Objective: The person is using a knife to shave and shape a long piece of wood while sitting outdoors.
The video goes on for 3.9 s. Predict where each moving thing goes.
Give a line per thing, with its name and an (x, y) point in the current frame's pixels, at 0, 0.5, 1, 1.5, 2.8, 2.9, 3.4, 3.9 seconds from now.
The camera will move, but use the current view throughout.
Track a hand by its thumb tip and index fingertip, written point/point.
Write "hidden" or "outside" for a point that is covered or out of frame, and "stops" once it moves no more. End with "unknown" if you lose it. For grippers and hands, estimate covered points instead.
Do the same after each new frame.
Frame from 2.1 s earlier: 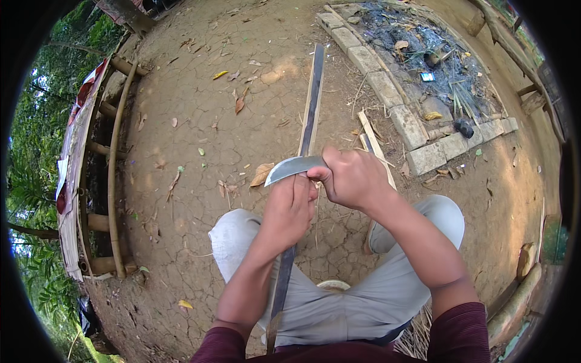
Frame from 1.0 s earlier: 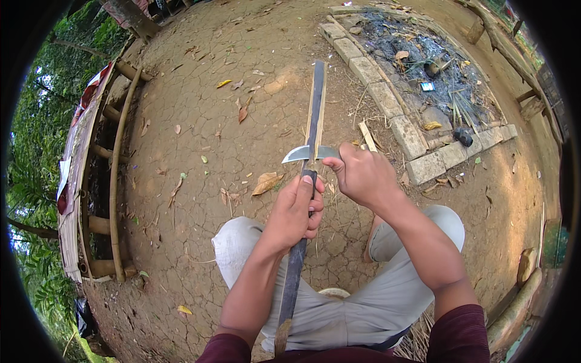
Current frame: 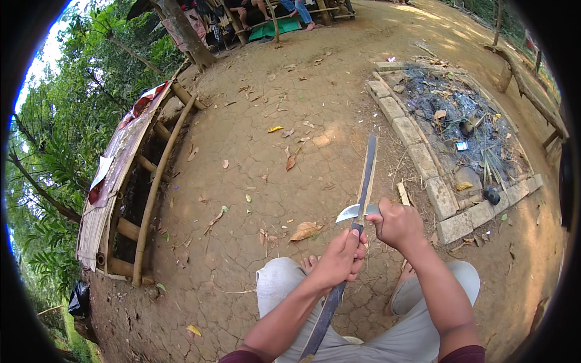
curved knife: (369, 210) (470, 148) (385, 204) (357, 228) (360, 218) (353, 235) (350, 243) (347, 244)
long bamboo slat with dark bark: (356, 231) (342, 233) (351, 239) (345, 240) (346, 245) (345, 247) (342, 253) (341, 255)
left hand: (356, 231)/(363, 243) (340, 232)/(349, 242) (348, 234)/(360, 247) (341, 233)/(353, 246) (337, 241)/(355, 254) (335, 242)/(352, 255) (337, 245)/(349, 261) (337, 249)/(347, 261)
right hand: (364, 214)/(386, 215) (460, 150)/(460, 173) (388, 210)/(397, 218) (362, 238)/(377, 233) (370, 220)/(381, 230) (358, 241)/(373, 246) (349, 253)/(368, 252) (349, 253)/(368, 249)

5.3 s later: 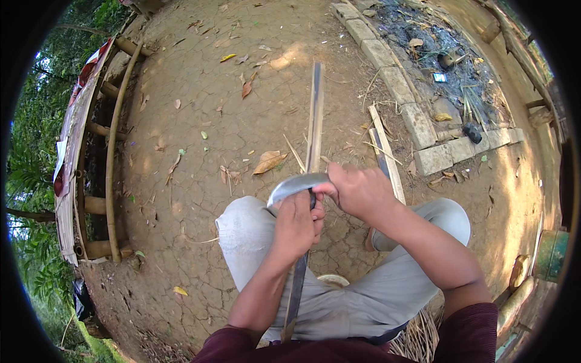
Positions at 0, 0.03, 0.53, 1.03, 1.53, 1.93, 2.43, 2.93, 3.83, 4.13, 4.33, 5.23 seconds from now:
curved knife: (318, 179) (319, 177) (329, 165) (332, 166) (325, 162) (356, 115) (388, 85) (402, 85) (313, 185) (313, 177) (331, 145) (338, 119)
long bamboo slat with dark bark: (310, 195) (308, 194) (305, 185) (305, 176) (309, 180) (317, 196) (325, 211) (305, 193) (304, 203) (304, 196) (308, 191) (310, 196)
left hand: (302, 185)/(318, 202) (302, 184)/(318, 201) (293, 176)/(315, 193) (291, 171)/(315, 189) (298, 174)/(321, 193) (309, 189)/(329, 210) (310, 198)/(327, 220) (293, 185)/(317, 204) (296, 188)/(313, 206) (294, 188)/(314, 203) (298, 187)/(318, 203) (299, 191)/(319, 210)
right hand: (316, 189)/(343, 179) (316, 187)/(344, 178) (333, 174)/(355, 177) (342, 176)/(354, 187) (339, 165)/(350, 171) (368, 123)/(375, 142) (385, 89)/(392, 108) (408, 93)/(413, 109) (313, 195)/(337, 194) (313, 185)/(338, 181) (327, 154)/(353, 159) (347, 129)/(360, 142)

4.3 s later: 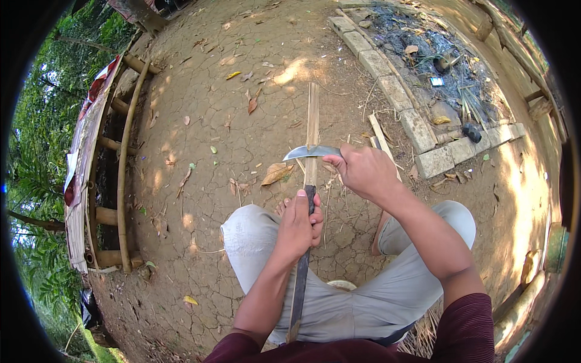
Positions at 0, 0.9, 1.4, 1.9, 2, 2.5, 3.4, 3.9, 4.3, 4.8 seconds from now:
curved knife: (329, 152) (333, 127) (342, 127) (391, 95) (373, 108) (345, 154) (348, 148) (406, 95) (343, 187) (388, 98)
long bamboo slat with dark bark: (310, 193) (311, 198) (318, 206) (301, 241) (316, 233) (330, 170) (328, 191) (321, 206) (321, 210) (315, 214)
left hand: (300, 190)/(319, 204) (301, 194)/(320, 211) (311, 203)/(324, 219) (298, 237)/(314, 255) (300, 225)/(319, 244) (329, 165)/(339, 179) (328, 181)/(337, 204) (323, 199)/(335, 219) (318, 196)/(331, 209) (322, 202)/(330, 218)
right hand: (325, 160)/(350, 163) (342, 136)/(355, 147) (347, 127)/(361, 135) (391, 101)/(400, 123) (380, 111)/(392, 130) (347, 165)/(365, 168) (346, 161)/(365, 164) (396, 105)/(403, 130) (335, 198)/(363, 190) (384, 109)/(399, 134)

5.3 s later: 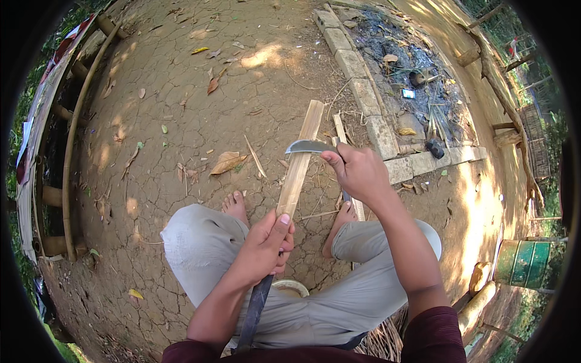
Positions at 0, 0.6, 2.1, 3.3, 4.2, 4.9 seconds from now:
curved knife: (325, 148) (373, 114) (316, 159) (333, 113) (324, 80) (305, 101)
long bamboo slat with dark bark: (280, 228) (274, 224) (299, 174) (296, 184) (275, 206) (271, 210)
left hand: (287, 216)/(291, 232) (279, 211)/(290, 226) (309, 167)/(315, 176) (308, 172)/(310, 185) (284, 189)/(291, 199) (270, 184)/(270, 187)
right hand: (327, 149)/(346, 160) (371, 115)/(375, 144) (319, 167)/(336, 168) (330, 124)/(349, 133) (325, 86)/(340, 98) (280, 107)/(294, 126)

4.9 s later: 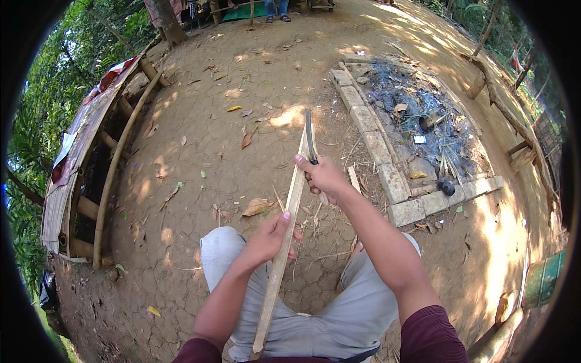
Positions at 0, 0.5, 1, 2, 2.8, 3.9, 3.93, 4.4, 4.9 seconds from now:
curved knife: (312, 152) (314, 155) (309, 156) (313, 148) (330, 131) (313, 172) (313, 173) (293, 207) (320, 183)
long bamboo slat with dark bark: (286, 231) (283, 251) (281, 248) (283, 239) (286, 209) (272, 264) (272, 265) (271, 274) (277, 285)
right hand: (295, 157)/(306, 171) (299, 161)/(309, 174) (296, 160)/(307, 174) (294, 156)/(302, 170) (316, 132)/(316, 154) (315, 174)/(330, 178) (315, 175)/(330, 180) (302, 208)/(316, 211) (334, 179)/(342, 181)

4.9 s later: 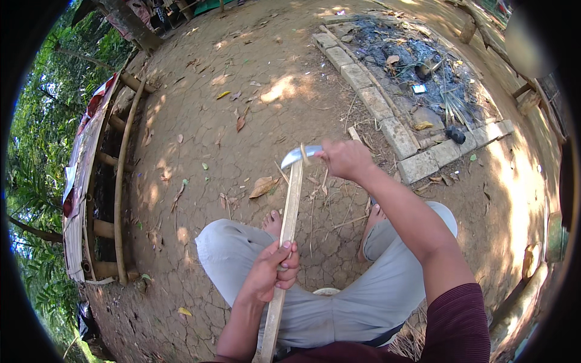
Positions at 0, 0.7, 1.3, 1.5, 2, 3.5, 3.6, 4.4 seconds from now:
curved knife: (314, 150) (348, 155) (313, 199) (327, 161) (323, 150) (318, 152) (322, 148) (301, 186)
long bamboo slat with dark bark: (282, 268) (279, 206) (291, 212) (295, 218) (287, 228) (299, 203) (301, 198) (299, 204)
left hand: (287, 250)/(293, 256) (277, 189)/(293, 196) (290, 203)/(303, 207) (293, 204)/(305, 211) (289, 214)/(299, 222) (298, 195)/(307, 219) (301, 188)/(309, 213) (307, 192)/(307, 220)
right hand: (328, 143)/(338, 143) (343, 157)/(353, 173) (309, 207)/(332, 202) (318, 177)/(341, 178) (323, 162)/(343, 166) (301, 161)/(312, 168) (304, 156)/(314, 163) (311, 195)/(310, 221)

